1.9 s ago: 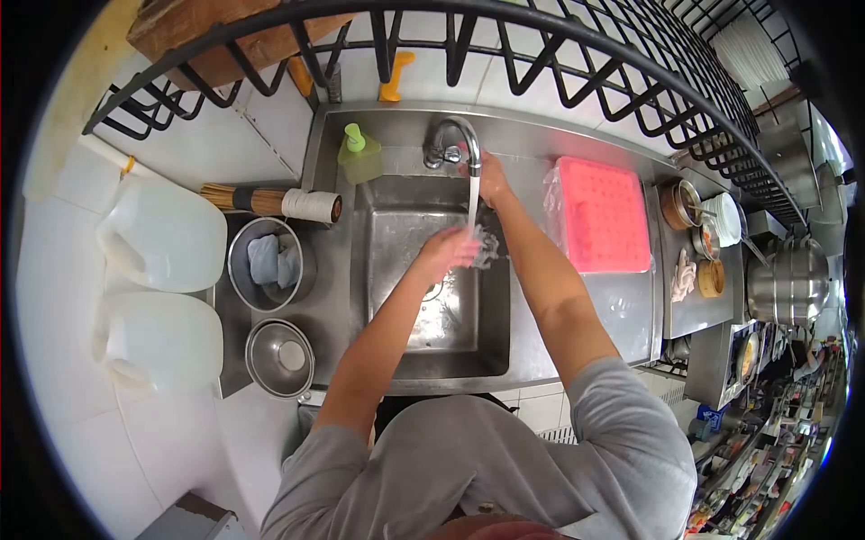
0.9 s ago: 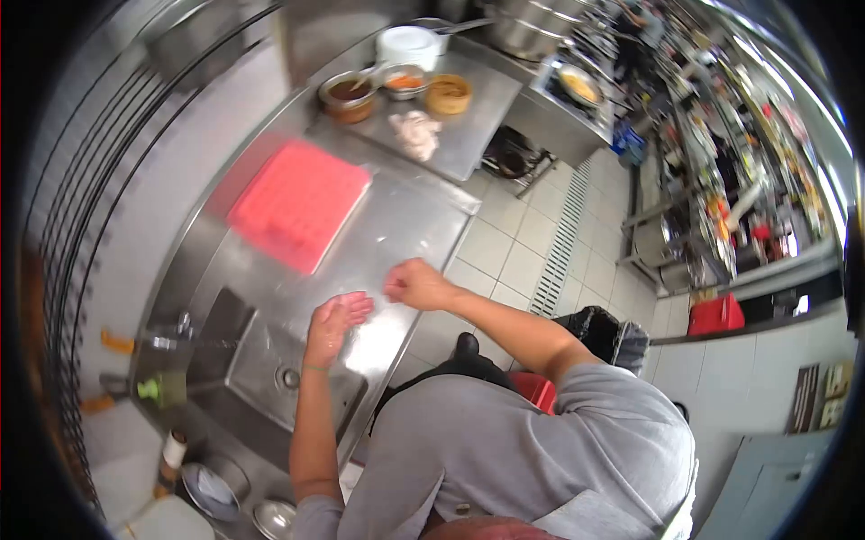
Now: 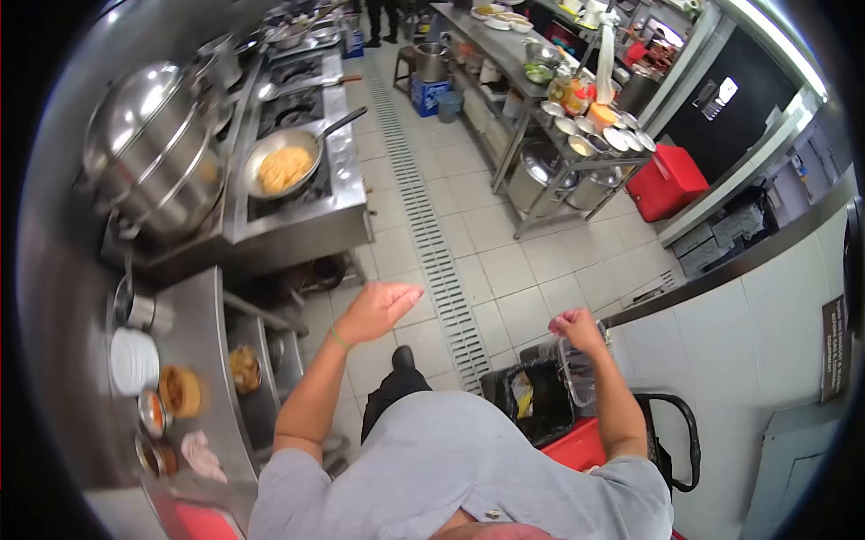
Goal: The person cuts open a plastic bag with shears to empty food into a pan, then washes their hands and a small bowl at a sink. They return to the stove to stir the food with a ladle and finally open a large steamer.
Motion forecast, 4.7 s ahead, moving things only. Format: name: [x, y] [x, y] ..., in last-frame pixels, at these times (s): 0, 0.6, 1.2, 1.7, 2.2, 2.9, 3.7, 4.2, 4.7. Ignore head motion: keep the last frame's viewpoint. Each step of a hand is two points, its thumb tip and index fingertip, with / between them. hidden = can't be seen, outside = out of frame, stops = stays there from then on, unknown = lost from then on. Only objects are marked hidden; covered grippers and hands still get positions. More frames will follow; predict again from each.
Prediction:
yellow-handled gas lighter: hidden [568, 10] [568, 10] [568, 10] [568, 10] [568, 10] outside [355, 85] [327, 132]
white knotted hand towel: [605, 59] [605, 59] [605, 59] [611, 55] [595, 41] [584, 35] hidden hidden hidden
brass stove gas knob: hidden hidden hidden hidden hidden hidden [368, 129] [367, 144] [365, 164]
left hand: [417, 303]/[419, 298] [465, 150]/[456, 149] [533, 51]/[534, 54] [565, 37]/[567, 40] [602, 37]/[610, 42] [563, 44]/[566, 50] [394, 97]/[396, 104] [365, 167]/[373, 181] [357, 172]/[360, 176]
right hand: [558, 322]/[555, 330] [582, 257]/[582, 253] [615, 54]/[615, 51] [610, 52]/[611, 56] [603, 27]/[602, 28] [583, 27]/[591, 24] [505, 3]/[505, 2] [372, 73]/[358, 81] [340, 119]/[332, 130]

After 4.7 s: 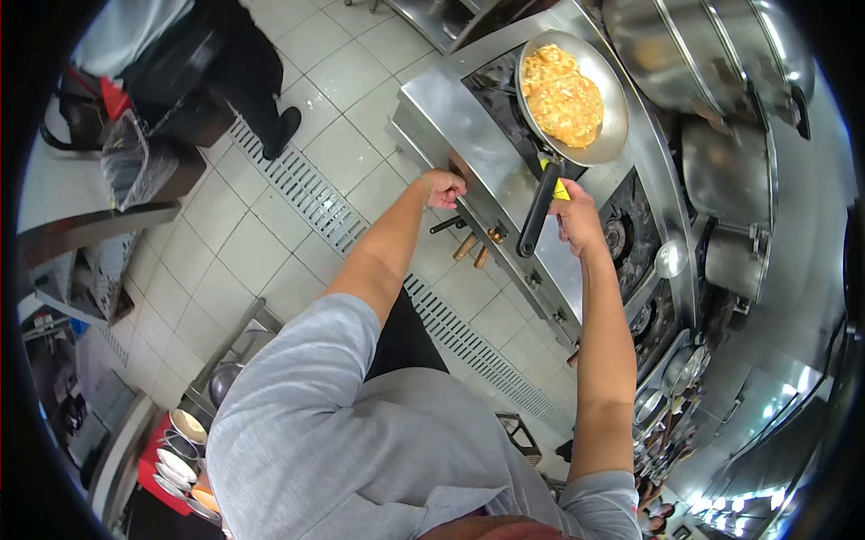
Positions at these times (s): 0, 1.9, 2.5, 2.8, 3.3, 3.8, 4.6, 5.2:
long steel ladle with wooden handle: [638, 290] [638, 290] [638, 290] [638, 290] [641, 302] [738, 371] [773, 234] [784, 239]
yellow-handled gas lighter: [554, 182] [565, 520] hidden hidden hidden hidden hidden hidden
left hand: [467, 192]/[459, 188] [398, 225]/[403, 211] [472, 336]/[459, 324] [408, 306]/[393, 305] [299, 306]/[292, 307] [397, 257]/[392, 263] [484, 250]/[477, 252] [375, 336]/[376, 337]
right hand: [553, 209]/[549, 189] [546, 522]/[560, 525] outside [533, 499]/[549, 498] [610, 347]/[612, 336] [713, 428]/[719, 416] [787, 287]/[787, 293] [808, 293]/[805, 297]

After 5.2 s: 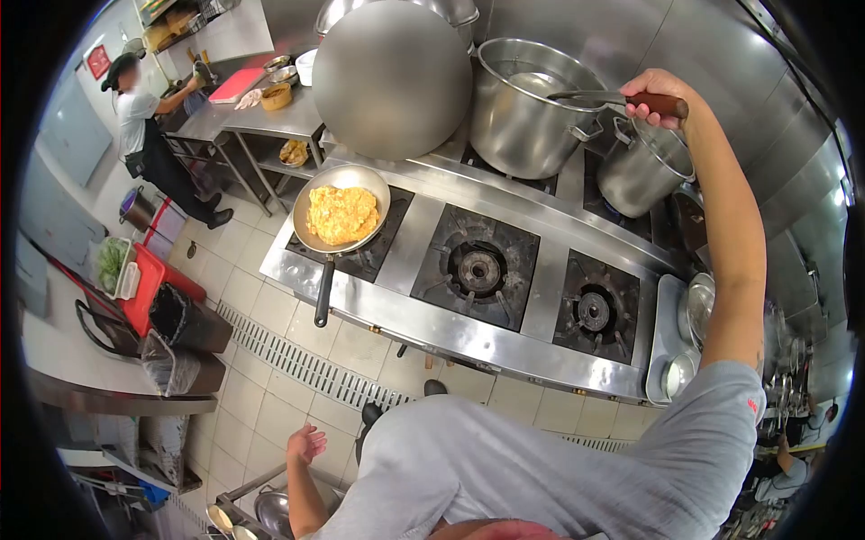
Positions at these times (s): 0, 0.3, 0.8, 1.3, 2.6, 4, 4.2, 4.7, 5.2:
long steel ladle with wooden handle: [599, 97] [595, 94] [602, 79] [490, 148] [380, 203] [547, 145] [602, 90] [576, 87] [536, 320]
left hand: [306, 423]/[316, 428] [305, 423]/[314, 426] [292, 425]/[301, 429] [287, 433]/[293, 439] [288, 435]/[294, 440] [299, 441]/[305, 445] [299, 435]/[305, 439] [291, 443]/[296, 446] [300, 330]/[317, 337]
right hand: [623, 91]/[630, 97] [623, 84]/[632, 92] [639, 69]/[640, 82] [501, 151]/[496, 147] [392, 232]/[398, 231] [643, 190]/[611, 170] [669, 119]/[645, 110] [604, 160]/[602, 123] [515, 385]/[533, 358]

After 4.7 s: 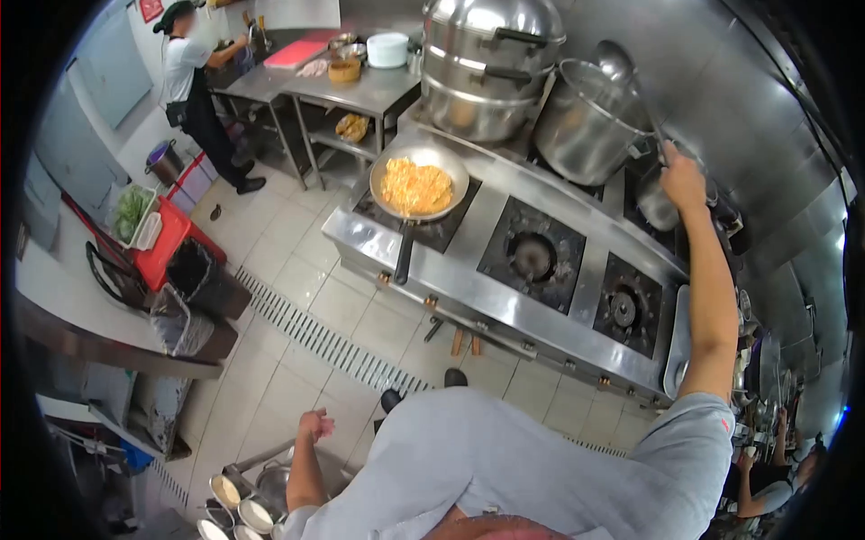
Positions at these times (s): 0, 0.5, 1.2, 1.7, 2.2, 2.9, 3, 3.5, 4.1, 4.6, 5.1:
long steel ladle with wooden handle: [649, 115] [594, 298] [583, 293] stops
left hand: [323, 412]/[326, 417] [377, 285]/[387, 297] [378, 294]/[384, 306] [270, 329]/[263, 321] [268, 229]/[274, 227] [257, 264]/[274, 270] [263, 245]/[279, 248] [258, 233]/[259, 238] [233, 298]/[232, 308] [249, 300]/[250, 308] [248, 303]/[248, 311]
right hand: [671, 171]/[671, 145] [580, 350]/[593, 329] [560, 362]/[554, 359] [418, 414]/[423, 417] [357, 335]/[354, 344] [261, 290]/[268, 306] [275, 323]/[280, 327] [397, 140]/[400, 143] [499, 72]/[500, 75] [501, 69]/[504, 72] [502, 67]/[506, 69]

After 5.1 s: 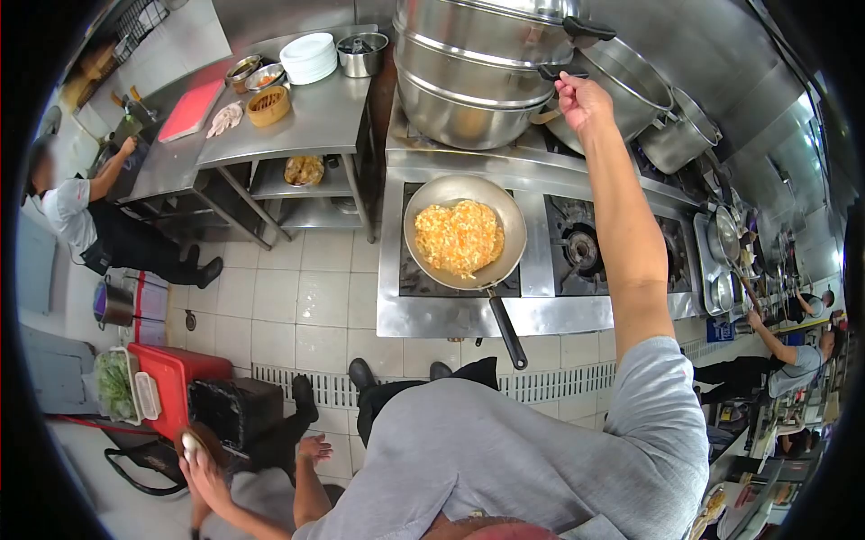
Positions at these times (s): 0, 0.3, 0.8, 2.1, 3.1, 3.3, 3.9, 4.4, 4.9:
steel steamer top tier with domed lid: [484, 27] [484, 27] [484, 27] [491, 8] outside outside outside [523, 16] [523, 16]
left hand: [324, 434]/[326, 438] [329, 434]/[332, 439] [329, 434]/[331, 438] [328, 435]/[330, 438] [323, 438]/[326, 441] [321, 436]/[323, 440] [319, 426]/[326, 422] [338, 389]/[339, 384] [484, 443]/[494, 408]
right hand: [560, 74]/[565, 77] [561, 70]/[565, 73] [561, 69]/[565, 71] [597, 25]/[598, 32] outside outside [598, 33]/[598, 39] [607, 334]/[600, 320] [629, 429]/[620, 411]

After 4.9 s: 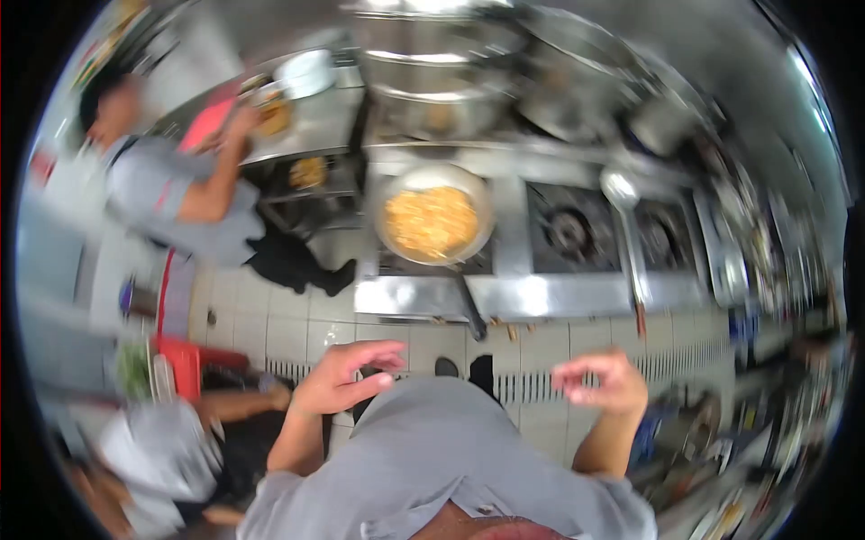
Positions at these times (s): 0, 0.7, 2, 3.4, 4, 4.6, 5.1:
left hand: [388, 381]/[401, 347] [400, 379]/[429, 365] [292, 487]/[317, 485] outside outside outside unknown
right hand: [570, 397]/[559, 375] [524, 486]/[531, 465] outside/[384, 533] outside outside outside unknown

